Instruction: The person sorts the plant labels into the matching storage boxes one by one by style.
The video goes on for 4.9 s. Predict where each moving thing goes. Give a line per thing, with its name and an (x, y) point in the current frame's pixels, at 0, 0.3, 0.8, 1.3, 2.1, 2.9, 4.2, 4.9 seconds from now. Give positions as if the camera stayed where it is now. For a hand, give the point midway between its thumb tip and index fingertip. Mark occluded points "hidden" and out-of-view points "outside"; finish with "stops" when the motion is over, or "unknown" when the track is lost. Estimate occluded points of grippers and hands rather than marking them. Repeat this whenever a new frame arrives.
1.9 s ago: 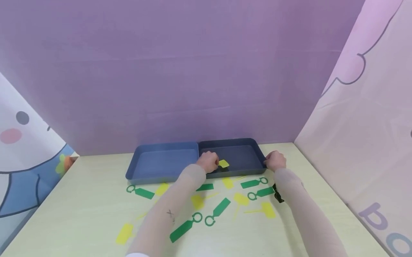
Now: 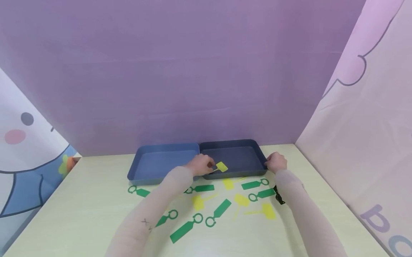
yellow T-shaped plant label: hidden (127, 234) (127, 234) hidden hidden (130, 237) (157, 189) (200, 166)
left hand: (213, 168) (198, 172) (167, 201) (144, 236) (139, 237) (141, 240) (167, 194) (205, 169)

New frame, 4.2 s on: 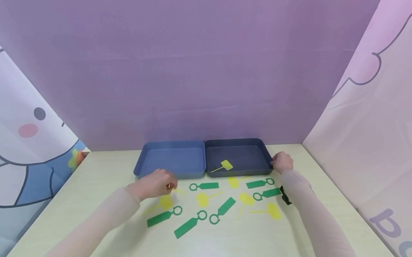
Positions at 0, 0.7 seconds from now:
yellow T-shaped plant label: (162, 186) (205, 164)
left hand: (172, 190) (210, 167)

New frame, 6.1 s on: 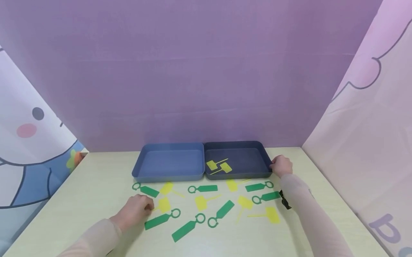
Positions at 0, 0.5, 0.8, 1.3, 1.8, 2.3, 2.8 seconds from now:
yellow T-shaped plant label: (164, 205) (164, 206) (166, 205) (181, 189) (207, 174) (221, 165) (229, 160)
left hand: (150, 212) (149, 212) (151, 211) (168, 196) (196, 180) (211, 171) (219, 166)

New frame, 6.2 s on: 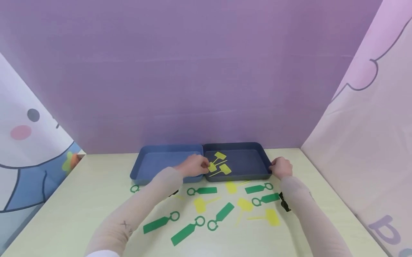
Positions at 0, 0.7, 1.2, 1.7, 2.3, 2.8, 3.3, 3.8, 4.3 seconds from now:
yellow T-shaped plant label: hidden hidden hidden hidden (170, 194) (171, 193) (186, 185) (205, 176) (219, 169)
left hand: (209, 169) (186, 192) (179, 197) (180, 197) (179, 198) (181, 197) (196, 189) (214, 180) (227, 171)

